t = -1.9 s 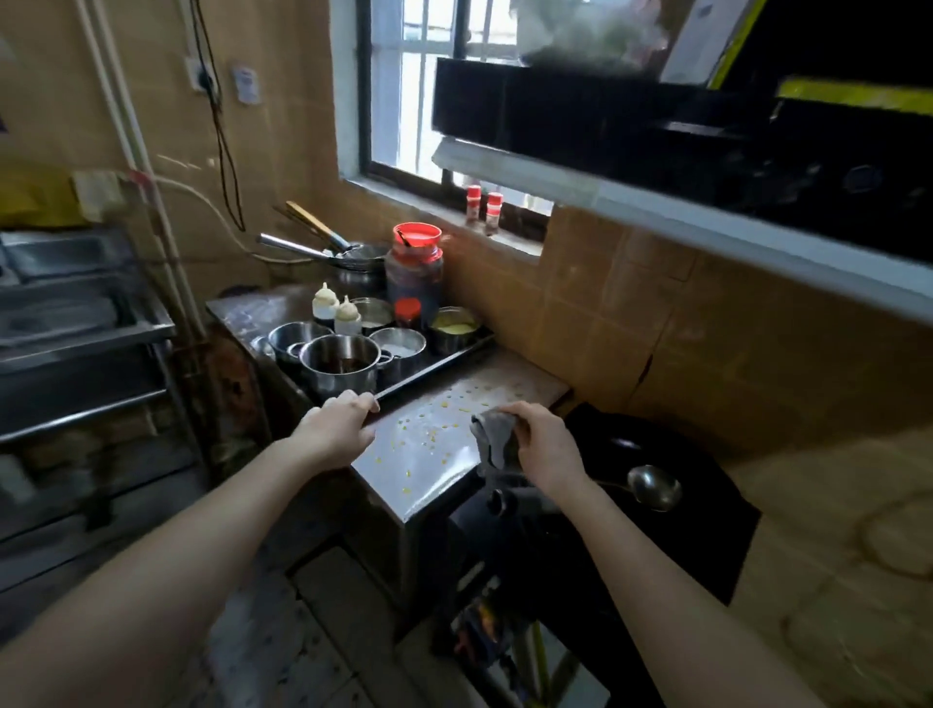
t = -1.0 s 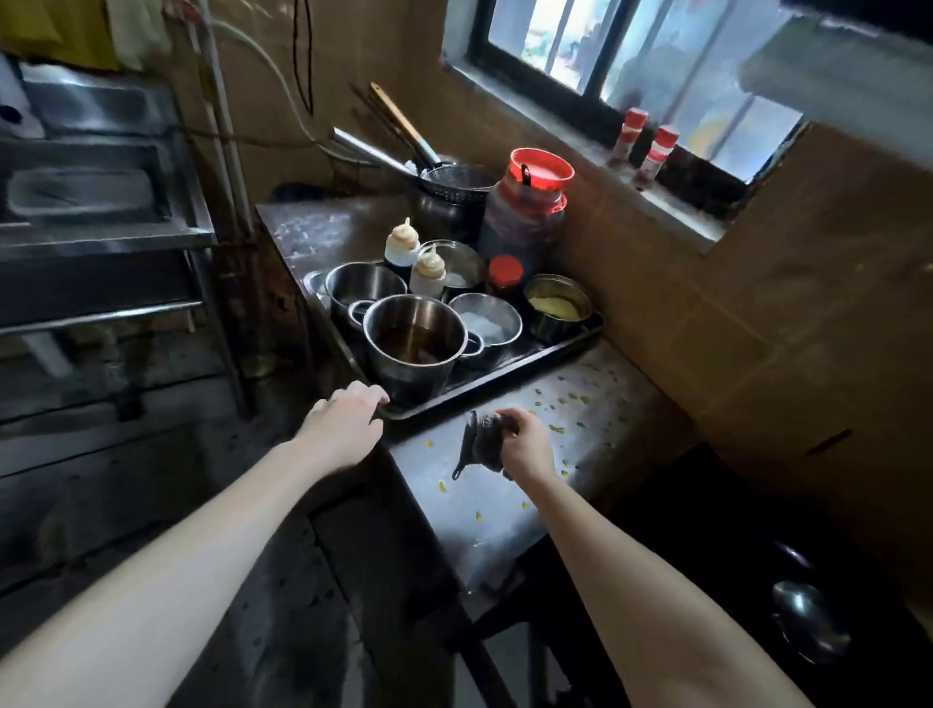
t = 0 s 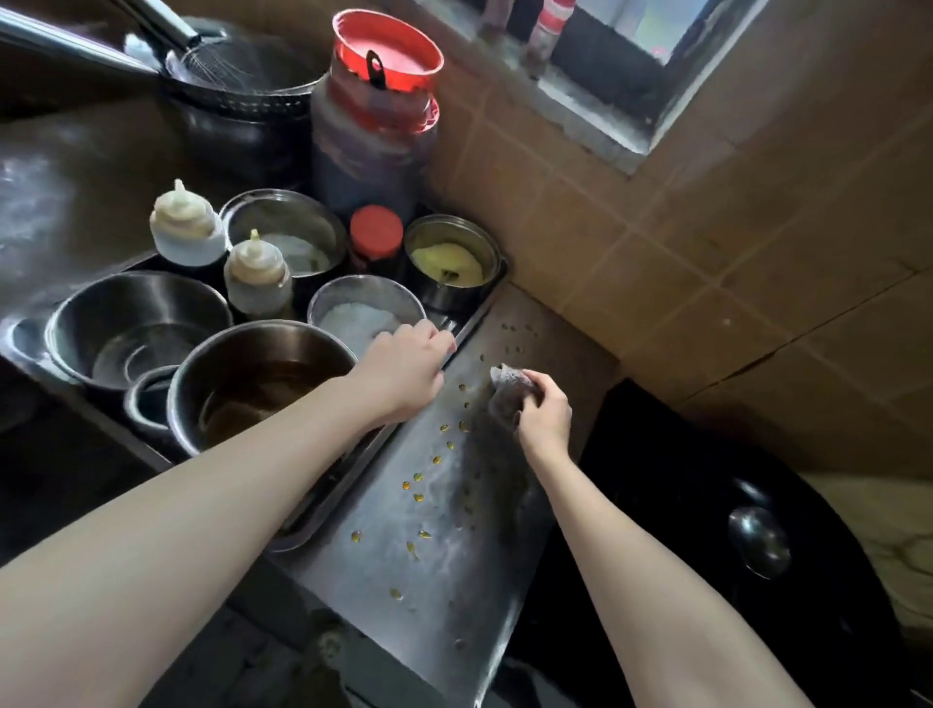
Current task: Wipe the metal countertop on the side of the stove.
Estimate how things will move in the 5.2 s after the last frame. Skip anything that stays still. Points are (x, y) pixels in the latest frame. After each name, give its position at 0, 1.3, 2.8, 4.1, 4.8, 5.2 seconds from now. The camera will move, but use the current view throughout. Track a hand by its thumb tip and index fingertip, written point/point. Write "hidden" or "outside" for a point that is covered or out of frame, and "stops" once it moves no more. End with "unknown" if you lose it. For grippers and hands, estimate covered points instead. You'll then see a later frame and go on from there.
gray cleaning cloth: (509, 396) (495, 343) (580, 374) (486, 426) (523, 472) (477, 476)
left hand: (441, 364)/(449, 344) (469, 332)/(470, 321) (469, 331)/(471, 319) (420, 394)/(427, 377) (406, 469)/(418, 442) (365, 510)/(379, 482)
right hand: (530, 395)/(518, 374) (504, 336)/(495, 327) (573, 375)/(579, 369) (475, 441)/(475, 420) (511, 484)/(516, 462) (462, 495)/(465, 464)

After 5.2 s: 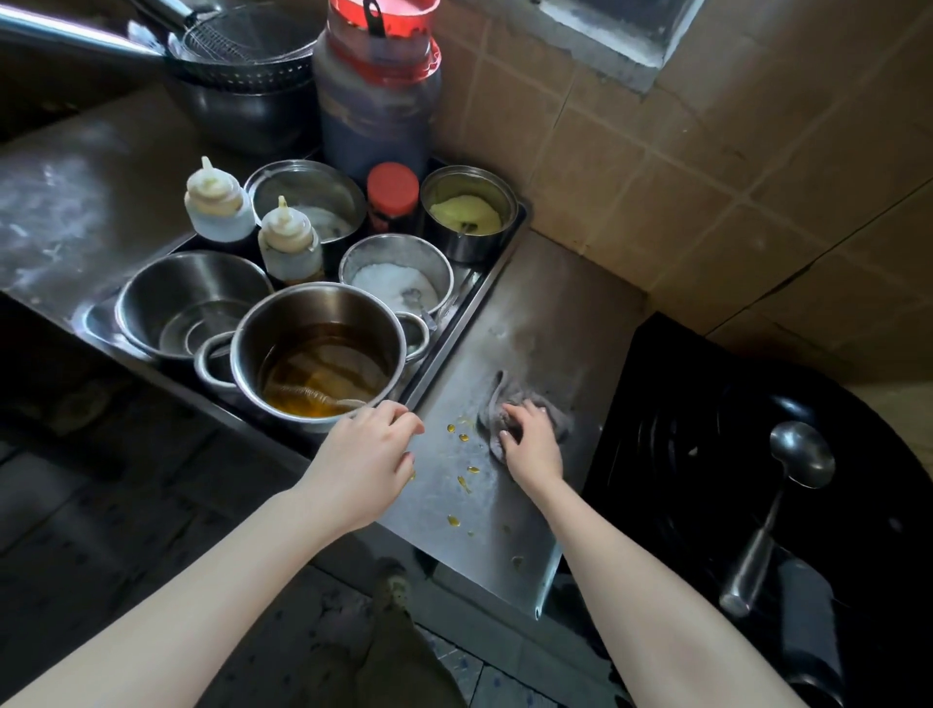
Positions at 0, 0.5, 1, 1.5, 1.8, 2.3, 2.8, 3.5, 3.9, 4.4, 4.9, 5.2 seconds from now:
gray cleaning cloth: (516, 415) (518, 463) (465, 421) (420, 474) (444, 505) (521, 531) (441, 485) (488, 466) (490, 452) (473, 380) (563, 340) (513, 321)
left hand: (419, 443)/(428, 419) (411, 487)/(421, 463) (372, 495)/(381, 470) (372, 507)/(380, 479) (389, 523)/(397, 495) (414, 534)/(423, 509) (380, 528)/(389, 499) (382, 519)/(392, 485) (395, 526)/(409, 490) (415, 477)/(425, 448) (435, 445)/(445, 422) (426, 448)/(438, 422)
right hand: (504, 433)/(503, 405) (510, 487)/(506, 455) (468, 441)/(458, 409) (420, 491)/(402, 468) (434, 531)/(432, 500) (511, 552)/(504, 524) (428, 513)/(426, 479) (480, 483)/(477, 447) (493, 471)/(483, 445) (462, 396)/(454, 375) (558, 346)/(559, 333) (512, 335)/(505, 318)

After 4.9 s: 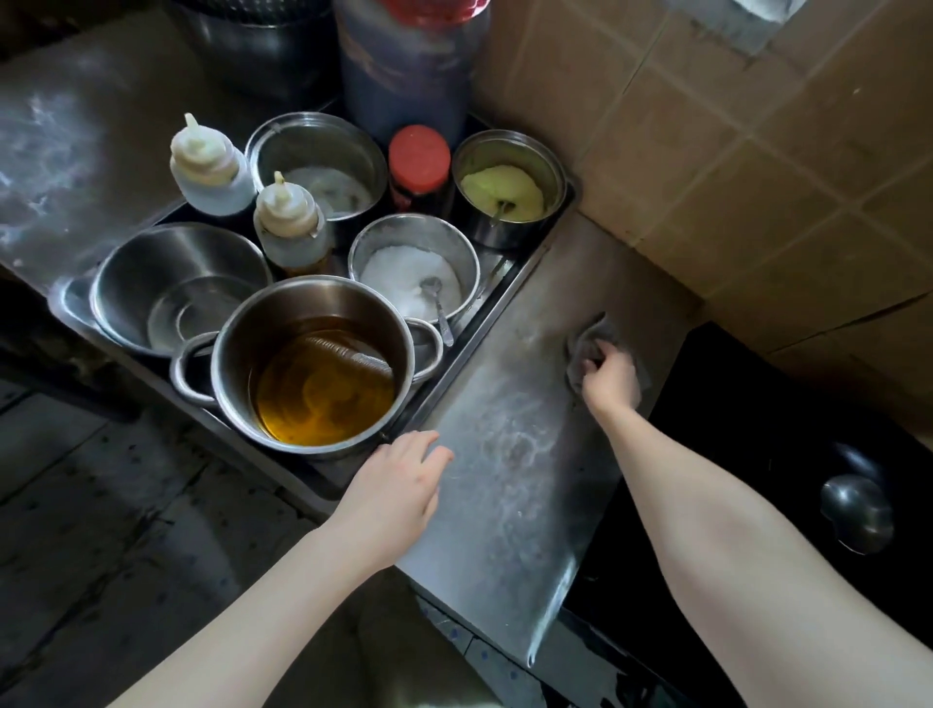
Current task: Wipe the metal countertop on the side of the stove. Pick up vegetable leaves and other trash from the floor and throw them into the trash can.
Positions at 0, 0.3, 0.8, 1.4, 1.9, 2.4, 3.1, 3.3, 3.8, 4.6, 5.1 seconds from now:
gray cleaning cloth: (599, 358) (544, 330) (550, 470) (479, 570) (492, 593) (514, 621) hidden hidden hidden hidden hidden
left hand: (437, 476)/(452, 448) (427, 477)/(444, 447) (414, 516)/(436, 481) (369, 538)/(401, 515) (379, 574)/(416, 554) outside outside outside outside outside outside
right hand: (591, 358)/(595, 341) (540, 340)/(535, 319) (537, 479)/(535, 448) (479, 570)/(475, 527) (496, 607)/(498, 533) outside outside outside outside outside outside

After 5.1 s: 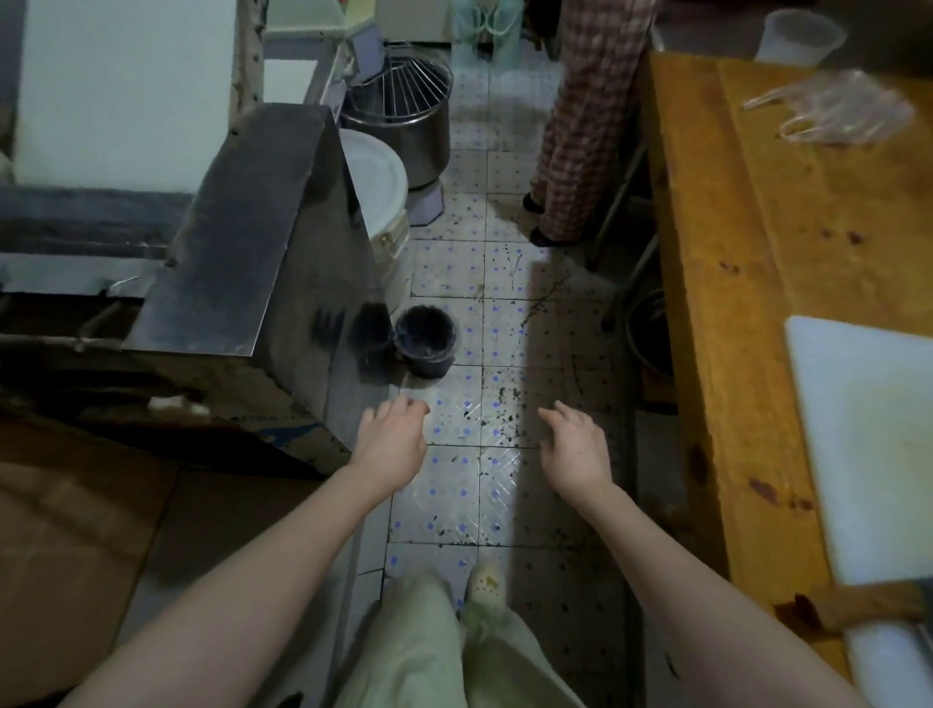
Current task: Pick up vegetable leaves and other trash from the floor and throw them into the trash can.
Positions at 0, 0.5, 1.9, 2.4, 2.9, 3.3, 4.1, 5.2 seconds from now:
small dark green leaf scrap: hidden (515, 422) (515, 422) (515, 422) (506, 426) (528, 424) (510, 445) (506, 438)
left hand: (415, 426)/(424, 402) (414, 368)/(423, 350) (444, 410)/(447, 400) (451, 419)/(457, 413) (458, 417)/(464, 410) (463, 419)/(469, 413) (465, 426)/(470, 420) (466, 439)/(469, 430)
right hand: (554, 435)/(543, 399) (518, 382)/(509, 356) (516, 425)/(513, 413) (509, 426)/(505, 426) (511, 426)/(506, 418) (524, 421)/(522, 414) (505, 442)/(505, 433) (502, 434)/(498, 429)

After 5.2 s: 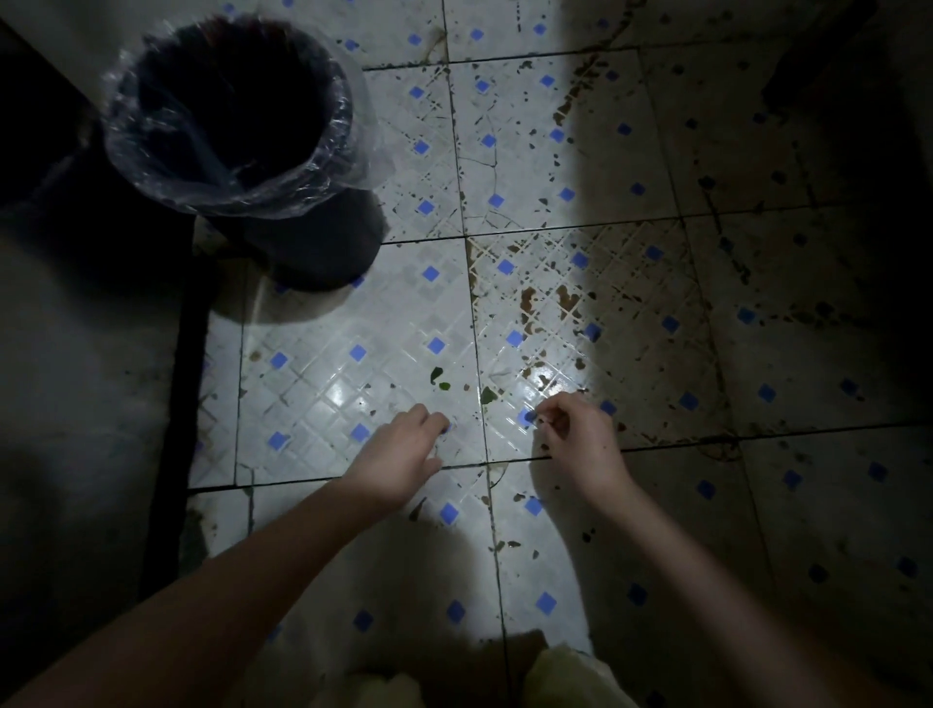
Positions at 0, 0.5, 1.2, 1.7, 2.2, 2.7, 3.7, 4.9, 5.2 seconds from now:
green leaf sprig with thin stem: (439, 378) (439, 378) (439, 378) (445, 386) (449, 383) (431, 384) (171, 91) hidden hidden
left hand: (443, 454)/(450, 422) (415, 451)/(423, 448) (435, 394)/(431, 395) (454, 389)/(447, 361) (445, 382)/(448, 375) (400, 386)/(420, 384) (136, 89)/(154, 79) (189, 157)/(177, 112) (311, 255)/(313, 228)
right hand: (545, 422)/(533, 411) (546, 429)/(536, 419) (548, 423)/(533, 415) (545, 417)/(525, 412) (543, 425)/(527, 419) (546, 417)/(527, 411) (290, 94)/(271, 80) (292, 152)/(268, 109) (433, 241)/(411, 204)

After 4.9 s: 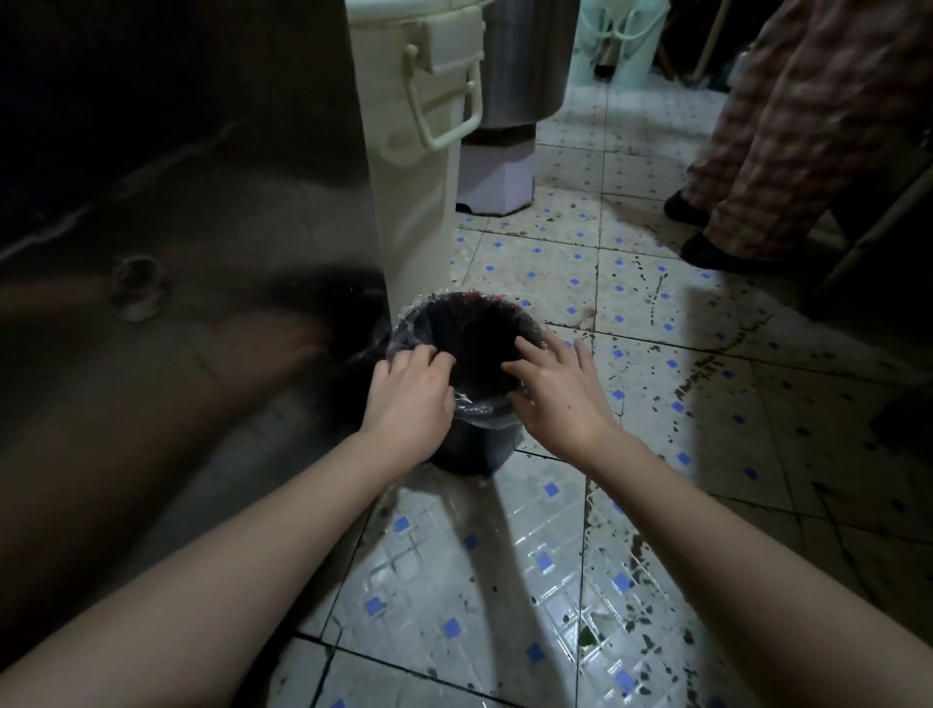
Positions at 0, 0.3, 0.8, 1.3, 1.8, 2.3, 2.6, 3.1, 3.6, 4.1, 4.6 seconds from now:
left hand: (450, 379)/(450, 350) (504, 465)/(508, 444) (545, 595)/(556, 579) (529, 615)/(540, 604) (555, 625)/(560, 611) (592, 647)/(602, 626) (590, 631)/(591, 632) (583, 629)/(591, 631) (587, 613)/(583, 623) (546, 577)/(552, 569) (493, 487)/(492, 487)
right hand: (510, 390)/(502, 359) (594, 482)/(580, 447) (653, 631)/(626, 594) (614, 648)/(584, 608) (628, 668)/(601, 638) (708, 707)/(699, 703) outside outside outside outside/(700, 700) (650, 587)/(639, 578)

